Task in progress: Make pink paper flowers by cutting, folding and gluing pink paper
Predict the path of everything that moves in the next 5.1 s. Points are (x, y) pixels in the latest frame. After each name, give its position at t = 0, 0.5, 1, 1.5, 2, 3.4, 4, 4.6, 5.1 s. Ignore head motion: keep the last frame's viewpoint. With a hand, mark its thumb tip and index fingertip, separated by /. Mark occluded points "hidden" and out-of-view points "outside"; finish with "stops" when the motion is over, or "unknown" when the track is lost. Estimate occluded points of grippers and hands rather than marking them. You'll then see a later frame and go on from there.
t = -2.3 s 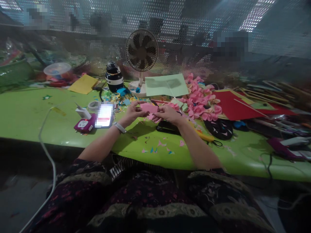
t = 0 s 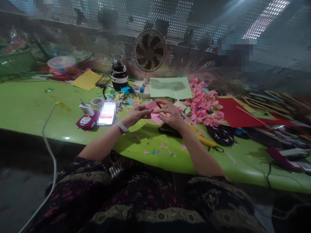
small folded pink paper: (152, 106) (153, 107) (155, 107) (155, 108) (155, 108) (152, 109) (151, 109) (150, 106) (147, 101)
black-handled scissors: (180, 117) (180, 117) (180, 117) (180, 117) (180, 117) (180, 117) (177, 115) (177, 107) (162, 109)
left hand: (153, 111)/(149, 112) (154, 111)/(151, 112) (154, 111)/(155, 111) (155, 110)/(156, 113) (155, 111)/(155, 114) (155, 112)/(152, 114) (154, 111)/(152, 113) (153, 108)/(150, 109) (150, 103)/(148, 105)
right hand: (158, 115)/(153, 113) (154, 113)/(153, 112) (156, 107)/(160, 110) (155, 108)/(159, 111) (155, 109)/(160, 110) (169, 110)/(170, 112) (178, 120)/(180, 116) (176, 112)/(177, 111) (157, 116)/(160, 112)

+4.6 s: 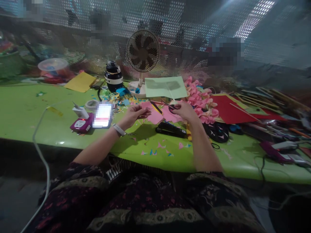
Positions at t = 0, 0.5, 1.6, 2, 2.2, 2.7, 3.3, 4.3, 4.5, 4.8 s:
black-handled scissors: (172, 107) (157, 109) (157, 113) stops
right hand: (172, 111)/(173, 110) (153, 116)/(156, 112) (152, 120)/(154, 117) (151, 120)/(154, 117) (152, 120)/(153, 118) (151, 120)/(154, 118) (151, 118)/(155, 118) (152, 117)/(159, 119) stops

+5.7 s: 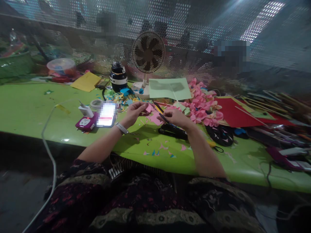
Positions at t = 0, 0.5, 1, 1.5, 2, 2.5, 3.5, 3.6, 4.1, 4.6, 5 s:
black-handled scissors: (162, 116) (162, 115) (164, 113) (172, 110) (175, 113) (175, 115) (175, 119) stops
left hand: (149, 104)/(147, 107) (149, 105)/(147, 108) (149, 105)/(146, 107) (143, 101)/(146, 104) (149, 109)/(147, 105) (150, 110)/(150, 107) (151, 111)/(150, 113) (151, 111)/(150, 112) (153, 112)/(155, 111) (154, 114)/(153, 114) (152, 110)/(149, 112)
right hand: (155, 118)/(165, 122) (155, 119)/(164, 123) (157, 117)/(164, 121) (171, 114)/(176, 117) (176, 115)/(179, 117) (175, 117)/(180, 120) (174, 112)/(176, 114) (172, 111)/(174, 112) (154, 111)/(157, 113) (155, 110)/(158, 110) (154, 111)/(157, 114)

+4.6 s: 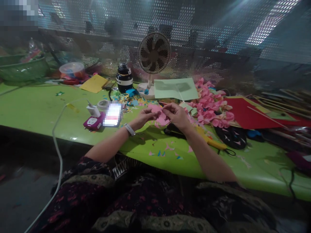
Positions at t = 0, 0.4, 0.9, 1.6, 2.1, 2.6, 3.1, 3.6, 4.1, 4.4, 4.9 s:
small folded pink paper: (156, 110) (156, 109) (152, 108) (150, 113) (144, 104) (144, 104) (150, 118) (150, 112) (157, 110) stops
flat pink paper square: (163, 120) (163, 120) (163, 120) (164, 118) (175, 102) (179, 110) stops
left hand: (159, 113)/(158, 114) (157, 110)/(155, 112) (157, 109)/(155, 112) (154, 115)/(151, 117) (149, 105)/(146, 108) (149, 105)/(147, 108) (150, 116)/(143, 121) (150, 112)/(148, 116) (157, 116)/(158, 107) (158, 114)/(159, 106) (158, 108)/(158, 100)
right hand: (161, 110)/(164, 110) (160, 110)/(162, 114) (167, 105)/(169, 109) (168, 119)/(172, 120) (176, 104)/(181, 107) (183, 106)/(184, 108) (158, 111)/(156, 110) (158, 109)/(157, 110) (157, 111)/(156, 107) (158, 113)/(156, 105) (160, 113)/(162, 111)

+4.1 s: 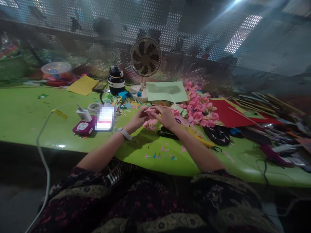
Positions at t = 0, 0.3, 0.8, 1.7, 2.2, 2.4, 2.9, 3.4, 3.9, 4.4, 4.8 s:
small folded pink paper: (150, 112) (152, 114) (152, 113) (155, 117) stops
left hand: (151, 118)/(151, 109) (152, 116)/(153, 109) (152, 111)/(152, 102) (156, 115)/(153, 119) (155, 114)/(154, 117) (156, 114)/(154, 118) (156, 115)/(154, 118) (156, 116)/(153, 119) (157, 116)/(153, 120) (156, 116)/(152, 119) (150, 108)/(149, 111)
right hand: (151, 113)/(149, 109) (152, 116)/(150, 108) (154, 116)/(156, 113) (156, 117)/(157, 119) (157, 116)/(159, 119) (157, 116)/(159, 119) (157, 117)/(159, 120) (157, 117)/(159, 121) (155, 119)/(160, 123) (156, 118)/(158, 122) (156, 117)/(157, 122)

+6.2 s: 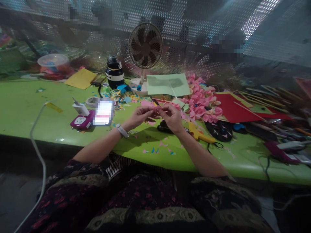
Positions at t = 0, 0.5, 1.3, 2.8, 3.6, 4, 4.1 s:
small folded pink paper: (157, 110) (156, 111) (157, 113) (155, 113) (151, 109) stops
black-handled scissors: hidden hidden hidden hidden (180, 112) (182, 98) (174, 100)
left hand: (157, 111)/(158, 111) (155, 112)/(157, 112) (155, 114)/(155, 116) (158, 110)/(154, 113) (153, 107)/(151, 109) (151, 107)/(152, 108) (151, 106)/(151, 107)
right hand: (158, 109)/(159, 111) (157, 110)/(159, 112) (158, 108)/(162, 114) (177, 112)/(178, 112) (181, 113)/(183, 109) (182, 104)/(182, 99) (174, 106)/(174, 103)

